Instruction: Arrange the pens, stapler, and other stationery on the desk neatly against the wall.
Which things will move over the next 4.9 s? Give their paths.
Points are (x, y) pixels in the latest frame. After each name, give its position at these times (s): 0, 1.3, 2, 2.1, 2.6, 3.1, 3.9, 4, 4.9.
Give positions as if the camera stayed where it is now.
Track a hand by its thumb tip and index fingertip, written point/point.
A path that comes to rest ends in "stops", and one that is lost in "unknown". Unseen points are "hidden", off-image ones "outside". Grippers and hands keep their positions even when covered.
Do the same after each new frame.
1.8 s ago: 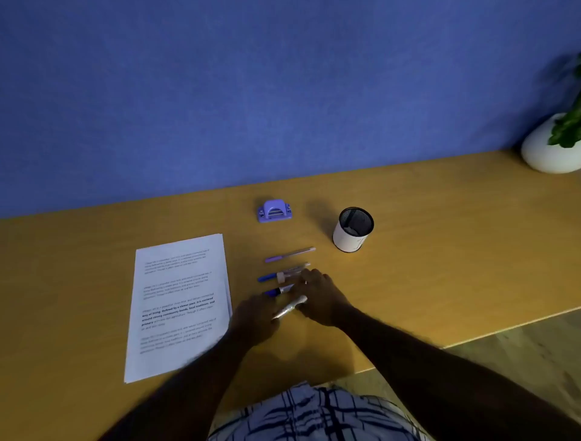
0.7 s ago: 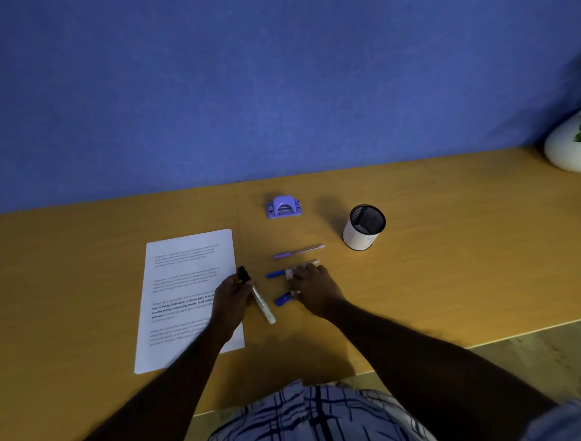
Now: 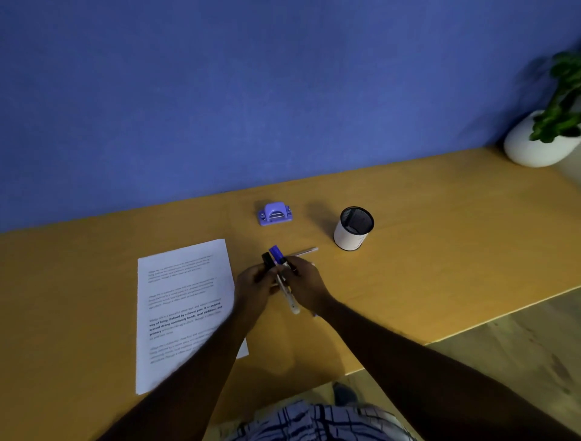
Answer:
white marker with black cap: (281, 284) (336, 175) (333, 180) stops
white marker with blue cap: (284, 263) (336, 181) (333, 186) (334, 184) (332, 187) (333, 191) (334, 182) stops
clear pen with purple cap: (300, 253) (300, 253) (300, 253) (300, 253) (300, 253) (300, 253) (300, 253) (300, 253) (286, 230)
clear pen with blue cap: (294, 275) (294, 275) (294, 275) (294, 275) (294, 275) (294, 275) (294, 275) (294, 275) (286, 251)
left hand: (277, 268)/(281, 264) (317, 190)/(313, 189) (331, 191)/(332, 191) (332, 191)/(330, 192) (337, 195)/(335, 199) (326, 192)/(321, 190) (278, 248)/(277, 243) (276, 261)/(274, 259) (271, 251)/(271, 248)
right hand: (283, 265)/(279, 274) (327, 179)/(331, 181) (330, 181)/(332, 183) (331, 180)/(333, 183) (328, 184)/(333, 187) (331, 181)/(338, 188) (296, 214)/(295, 214) (294, 237)/(293, 236) (292, 230)/(288, 231)

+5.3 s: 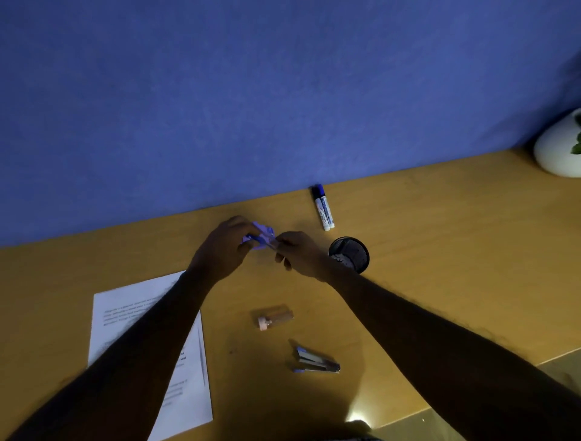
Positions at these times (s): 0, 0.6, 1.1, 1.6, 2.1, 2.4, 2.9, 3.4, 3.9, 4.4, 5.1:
clear pen with purple cap: (270, 238) (318, 192) (338, 202) stops
clear pen with blue cap: (263, 241) (314, 193) (335, 203) stops
small clear bottle with pink cap: (275, 319) (275, 319) (275, 319) (275, 319) (275, 319) (275, 319) (275, 319) (275, 319) (275, 320) (274, 274) (300, 222)
small blue and metal stapler: (316, 362) (316, 362) (316, 362) (316, 362) (316, 362) (316, 362) (316, 362) (316, 362) (310, 356) (299, 297) (353, 198)
left hand: (252, 241)/(259, 232) (302, 200)/(296, 198) (305, 213)/(306, 216) (316, 208)/(319, 211) (310, 210)/(313, 213) (300, 209)/(297, 208) (270, 258)/(265, 248) (275, 320)/(267, 304) (273, 328)/(271, 316) (268, 287)/(265, 274) (296, 228)/(295, 222)
right hand: (273, 242)/(273, 252) (317, 197)/(319, 210) (336, 201)/(336, 208) (333, 197)/(335, 201) (341, 199)/(341, 205) (350, 204)/(344, 199) (308, 216)/(302, 205) (296, 337)/(297, 317) (305, 370)/(309, 343) (292, 311)/(306, 304) (348, 202)/(359, 205)

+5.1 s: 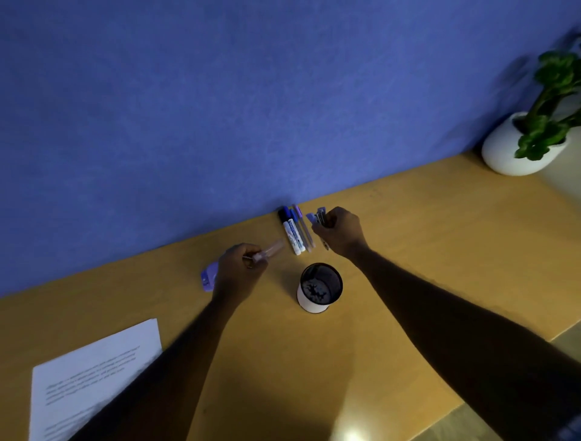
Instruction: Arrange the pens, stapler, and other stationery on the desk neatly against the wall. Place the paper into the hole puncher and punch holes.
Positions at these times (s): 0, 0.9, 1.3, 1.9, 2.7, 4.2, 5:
small clear bottle with pink cap: (268, 253) (284, 234) (300, 232) (328, 218) stops
stack of printed paper: (91, 386) (91, 386) (91, 386) (91, 386) (91, 386) (91, 386) (134, 405)
left hand: (264, 261)/(262, 254) (277, 239)/(275, 233) (295, 229)/(291, 222) (288, 243)/(281, 234) (285, 246)/(278, 235) (178, 380)/(167, 353) outside
right hand: (316, 226)/(327, 227) (309, 205)/(319, 212) (305, 240)/(304, 229) (327, 208)/(335, 234) (327, 209)/(338, 220) (238, 359)/(240, 330) (148, 413)/(167, 385)

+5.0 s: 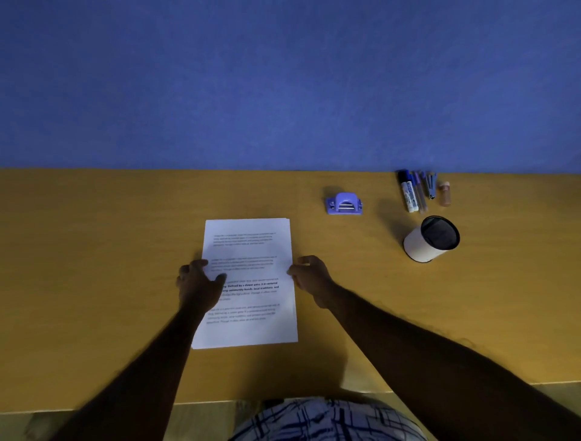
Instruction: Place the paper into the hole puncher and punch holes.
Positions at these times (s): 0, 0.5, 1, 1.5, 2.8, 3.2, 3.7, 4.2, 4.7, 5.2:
stack of printed paper: (247, 281) (246, 279) (248, 280) (294, 248) (317, 272) (332, 256) (336, 248) (334, 244) stops
left hand: (224, 275)/(204, 263) (225, 284)/(208, 266) (225, 281)/(209, 265) (228, 272)/(245, 270) (275, 259)/(266, 257) (287, 247)/(284, 241) (293, 236)/(290, 229) stops
right hand: (286, 272)/(295, 264) (282, 270)/(283, 268) (282, 269)/(278, 262) (327, 263)/(324, 257) (366, 259)/(365, 262) (383, 255)/(379, 254) (386, 246)/(387, 245) (392, 237)/(391, 240) (392, 235)/(393, 237) (381, 244)/(392, 235)

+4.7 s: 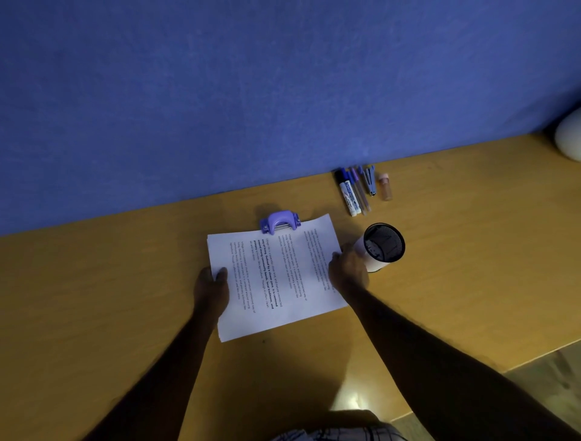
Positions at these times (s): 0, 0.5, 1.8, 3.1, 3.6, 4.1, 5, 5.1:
left hand: (224, 269)/(223, 274) (225, 273)/(221, 269) (226, 271)/(222, 268) (227, 270)/(222, 268) (227, 270)/(222, 268) (227, 270)/(221, 265) (225, 278)/(221, 273) (224, 282)/(220, 276)
right hand: (338, 251)/(340, 250) (327, 265)/(338, 250) (283, 214)/(285, 209) (277, 217)/(286, 210) unknown

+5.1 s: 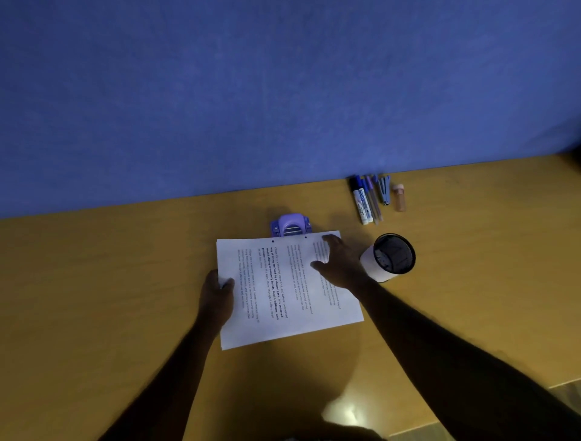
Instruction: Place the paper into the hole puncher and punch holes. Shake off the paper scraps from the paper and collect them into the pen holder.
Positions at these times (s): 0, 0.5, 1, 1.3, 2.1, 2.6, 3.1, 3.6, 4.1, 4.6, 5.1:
stack of printed paper: (285, 287) (278, 304) (294, 316) (300, 326) (284, 281) (280, 267) (282, 279) (266, 251) (232, 227) (241, 228) (251, 260)
left hand: (230, 279)/(227, 273) (227, 303)/(228, 295) (245, 329)/(248, 320) (243, 341)/(243, 326) (240, 296)/(244, 282) (247, 284)/(240, 264) (247, 284)/(237, 262) (230, 273)/(225, 253) (171, 267)/(164, 239) (172, 280)/(166, 254) (202, 292)/(188, 270)
right hand: (312, 262)/(325, 235) (317, 288)/(323, 284) (313, 347)/(309, 341) (324, 356)/(324, 346) (332, 304)/(327, 285) (315, 277)/(317, 253) (310, 282)/(320, 257) (314, 281)/(327, 252) (313, 261)/(309, 244) (316, 242)/(314, 224) (309, 265)/(313, 244)

